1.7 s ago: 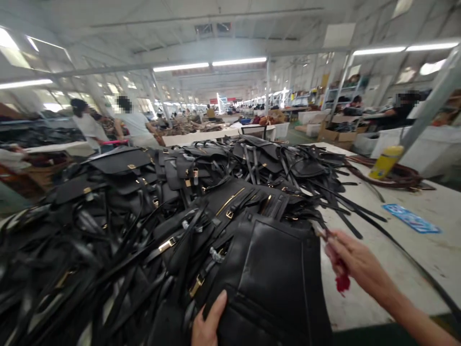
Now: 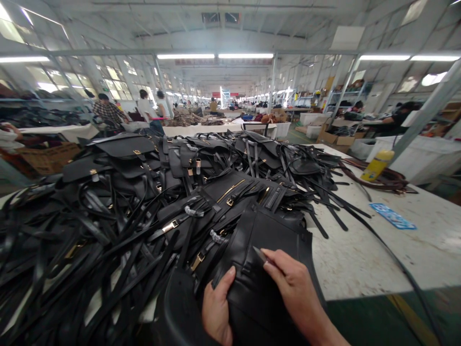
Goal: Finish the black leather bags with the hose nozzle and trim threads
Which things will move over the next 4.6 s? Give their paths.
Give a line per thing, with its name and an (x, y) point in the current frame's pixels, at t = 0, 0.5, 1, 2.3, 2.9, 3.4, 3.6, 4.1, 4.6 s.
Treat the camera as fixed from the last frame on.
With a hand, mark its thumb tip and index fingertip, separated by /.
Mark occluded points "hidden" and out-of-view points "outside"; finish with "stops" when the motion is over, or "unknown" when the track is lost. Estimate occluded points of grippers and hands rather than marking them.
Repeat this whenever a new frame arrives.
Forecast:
pink thread snips: (264, 259) (279, 303) (282, 302) (285, 306) (258, 303) (298, 290) (281, 304) (276, 292) (279, 296)
left hand: (233, 267)/(231, 259) (233, 267)/(237, 269) (239, 270)/(241, 281) (239, 273)/(243, 281) (229, 268)/(232, 273) unknown
right hand: (266, 270)/(258, 257) (263, 294)/(261, 300) (263, 288)/(263, 296) (268, 293)/(268, 300) (263, 305)/(263, 302) (296, 295)/(291, 294) (280, 311)/(276, 315) (276, 300)/(272, 304) (280, 302)/(279, 307)

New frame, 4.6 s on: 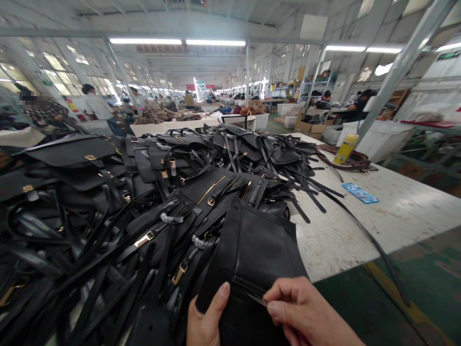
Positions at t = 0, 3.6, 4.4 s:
black hose nozzle: hidden (253, 289) (275, 250)
pink thread snips: (265, 305) (365, 219) (365, 219)
black leather bag with gold zipper: (256, 267) (255, 262) (232, 268)
left hand: (232, 281)/(232, 278) (220, 306)/(216, 280) (189, 276)/(188, 271)
right hand: (267, 308)/(266, 314) (281, 332)/(248, 292) (278, 273)/(260, 229)

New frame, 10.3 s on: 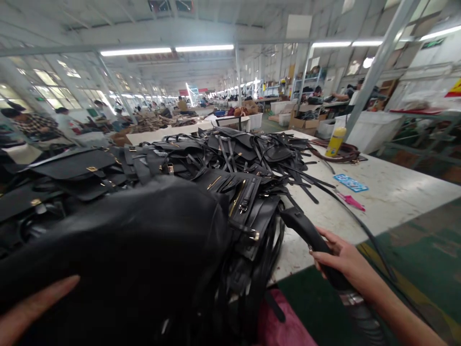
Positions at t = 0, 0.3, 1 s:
black hose nozzle: (316, 244) (317, 243) (273, 287)
black leather bag with gold zipper: hidden (176, 218) (222, 228)
right hand: (314, 253)/(311, 228) (318, 258)/(318, 234) (289, 324)/(270, 275)

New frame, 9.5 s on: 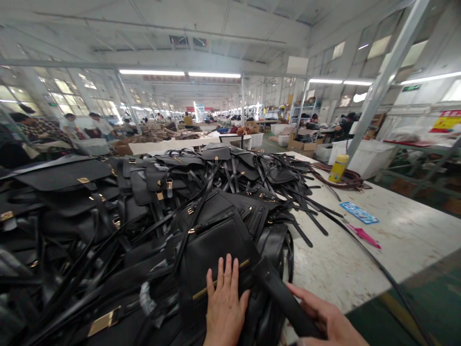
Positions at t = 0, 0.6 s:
black hose nozzle: (286, 302) (270, 259)
black leather bag with gold zipper: (216, 264) (220, 282)
left hand: (239, 289)/(238, 262) (255, 331)/(245, 290)
right hand: (300, 343)/(278, 286) (269, 274)/(260, 238)

